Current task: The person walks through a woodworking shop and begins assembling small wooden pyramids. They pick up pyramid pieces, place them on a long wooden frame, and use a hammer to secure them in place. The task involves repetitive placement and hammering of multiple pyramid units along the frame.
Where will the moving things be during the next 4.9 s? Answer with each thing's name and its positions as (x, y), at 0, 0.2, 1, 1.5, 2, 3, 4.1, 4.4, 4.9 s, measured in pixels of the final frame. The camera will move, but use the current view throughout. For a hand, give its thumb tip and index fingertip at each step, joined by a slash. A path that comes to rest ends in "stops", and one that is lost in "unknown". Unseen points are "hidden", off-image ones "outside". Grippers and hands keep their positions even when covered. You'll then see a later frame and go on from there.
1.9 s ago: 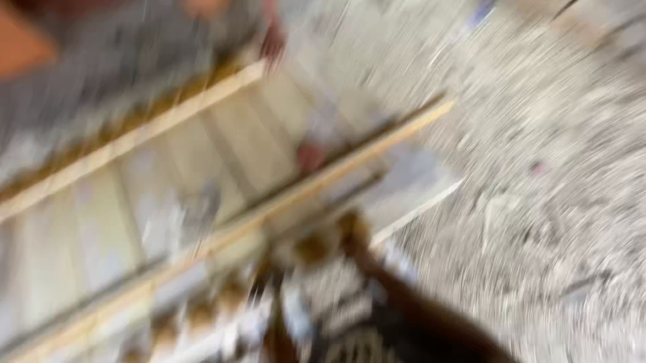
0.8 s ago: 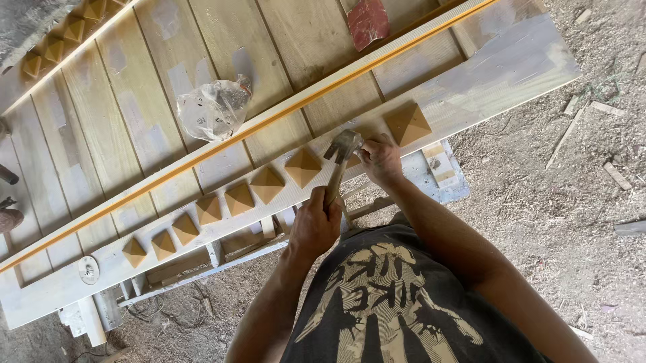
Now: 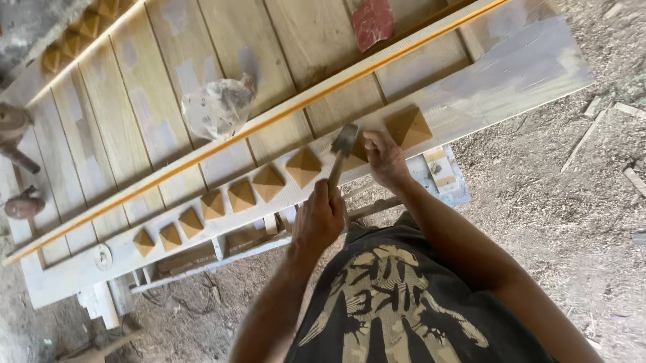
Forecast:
claw hammer with wooden handle: (338, 164) (325, 180) (289, 220) (297, 210) (292, 192) (288, 223) (285, 214) (288, 199) (288, 180)
left hand: (337, 193)/(333, 191) (322, 216)/(318, 209) (297, 242)/(297, 243) (305, 233)/(310, 234) (301, 214)/(303, 214) (293, 248)/(294, 248) (286, 244)/(282, 236) (288, 229)/(285, 223) (293, 208)/(285, 203)
right hand: (370, 140)/(363, 133) (381, 144)/(372, 134) (301, 153)/(296, 149) (301, 166)/(297, 163) (298, 165)/(298, 163) (321, 163)/(317, 162) (303, 153)/(306, 150) (305, 154)/(304, 154) (308, 161)/(306, 158)

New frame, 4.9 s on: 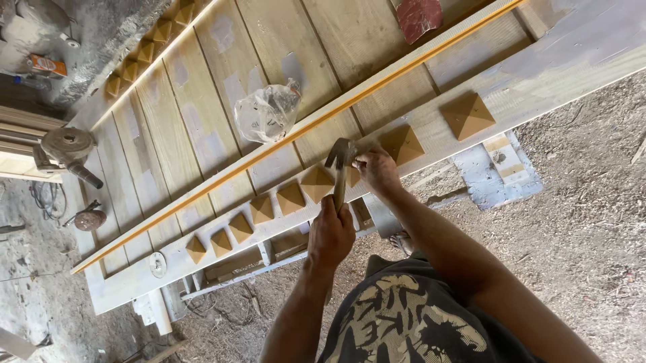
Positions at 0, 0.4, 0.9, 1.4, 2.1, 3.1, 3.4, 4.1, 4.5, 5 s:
claw hammer with wooden handle: (340, 178) (323, 198) (309, 228) (303, 217) (303, 218) (300, 225) (302, 229) (303, 238) (296, 235) (295, 222)
left hand: (347, 206)/(337, 202) (332, 224)/(323, 223) (318, 248)/(313, 249) (305, 239)/(304, 238) (308, 243)/(307, 242) (305, 246)/(302, 241) (307, 253)/(307, 252) (304, 262)/(304, 258) (294, 260)/(296, 257) (294, 248)/(293, 242)
right hand: (356, 161)/(353, 158) (360, 161)/(359, 155) (363, 200)/(357, 200) (317, 183)/(313, 177) (309, 190)/(306, 188) (309, 189)/(312, 186) (330, 187)/(328, 181) (330, 181)/(326, 176) (323, 178)/(325, 174) (324, 184)/(325, 183)

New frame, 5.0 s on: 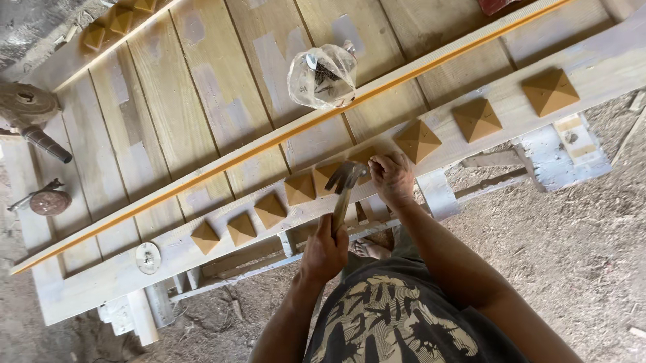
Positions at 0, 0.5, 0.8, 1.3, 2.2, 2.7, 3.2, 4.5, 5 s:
claw hammer with wooden handle: (342, 200) (360, 176) (354, 174) (307, 225) (309, 230) (311, 229) (312, 231) (317, 196) (304, 205)
left hand: (342, 228)/(338, 222) (360, 208)/(350, 201) (356, 203)/(346, 201) (311, 248)/(304, 241) (306, 254)/(303, 248) (307, 256)/(307, 252) (310, 255)/(308, 252) (318, 222)/(319, 220) (306, 230)/(305, 228)
right hand: (372, 160)/(375, 158) (366, 161)/(369, 161) (364, 163)/(367, 161) (403, 191)/(393, 187) (355, 179)/(348, 175) (344, 171)/(344, 161) (339, 166)/(339, 162) (329, 174)/(329, 173) (339, 179)/(339, 168)

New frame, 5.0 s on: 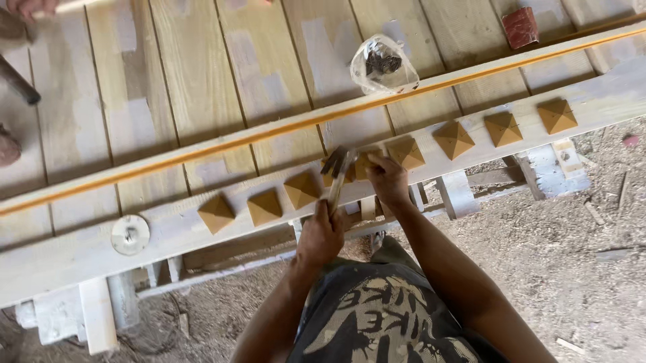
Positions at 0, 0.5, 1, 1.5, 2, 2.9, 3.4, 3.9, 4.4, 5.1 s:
claw hammer with wooden handle: (336, 187) (343, 188) (334, 180) (344, 187) (346, 187) (332, 192) stops
left hand: (337, 211)/(332, 211) (348, 222)/(343, 207) (344, 209)/(337, 200) (346, 216)/(338, 209) (347, 215)/(340, 206) (332, 218)/(325, 215) (331, 223)/(326, 218) (328, 222)/(322, 220) (328, 225)/(323, 222) (328, 222)/(322, 216)
right hand: (370, 167)/(371, 157) (361, 213)/(350, 206) (353, 211)/(346, 206) (379, 161)/(380, 161) (375, 161)/(376, 163) (412, 188)/(412, 191) (377, 192)/(375, 189) (377, 194)/(376, 189) (378, 191)/(378, 185) (381, 161)/(383, 156)

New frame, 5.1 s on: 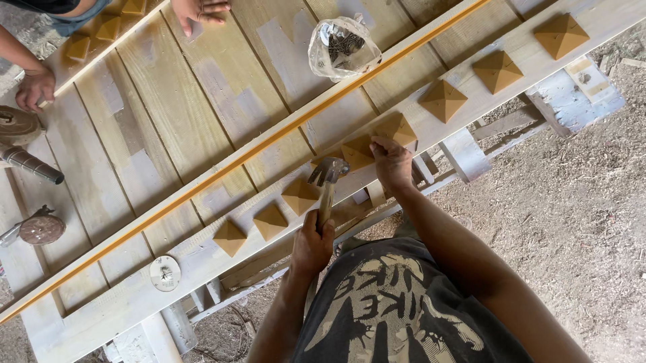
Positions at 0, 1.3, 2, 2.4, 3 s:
claw hammer with wooden handle: (326, 195) (343, 158) (305, 229) (292, 241) (294, 232)
small brown wooden pyramid: (358, 152) (358, 152) (377, 144) stops
left hand: (329, 221)/(324, 216) (346, 189)/(337, 185) (313, 251)/(308, 250) (298, 266)/(297, 263) (298, 258)/(296, 257)
right hand: (371, 143)/(371, 138) (359, 142)/(361, 143) (368, 218)/(358, 214) (353, 213)/(346, 219) (358, 173)/(356, 167)

